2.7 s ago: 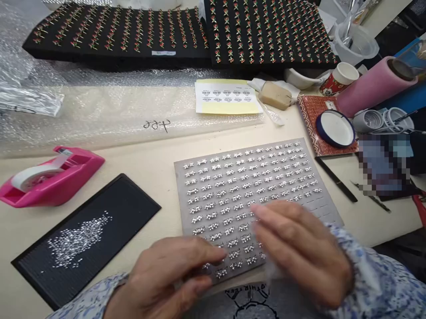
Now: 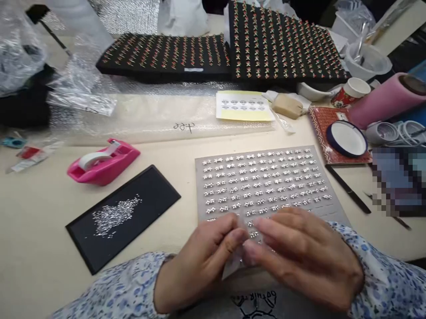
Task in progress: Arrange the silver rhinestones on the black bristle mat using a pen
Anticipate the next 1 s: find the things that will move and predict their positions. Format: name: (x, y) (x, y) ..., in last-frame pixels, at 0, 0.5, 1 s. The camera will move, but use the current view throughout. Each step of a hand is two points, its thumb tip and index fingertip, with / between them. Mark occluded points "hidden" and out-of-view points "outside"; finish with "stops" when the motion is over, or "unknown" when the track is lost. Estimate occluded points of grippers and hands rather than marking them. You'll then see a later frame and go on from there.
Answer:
small clear plastic bag: (238, 253) (241, 221) (251, 225)
left hand: (242, 232)/(247, 249) (245, 230)/(245, 251) (250, 245)/(260, 249)
right hand: (278, 262)/(254, 246) (258, 232)/(237, 211) (263, 217)/(243, 200)

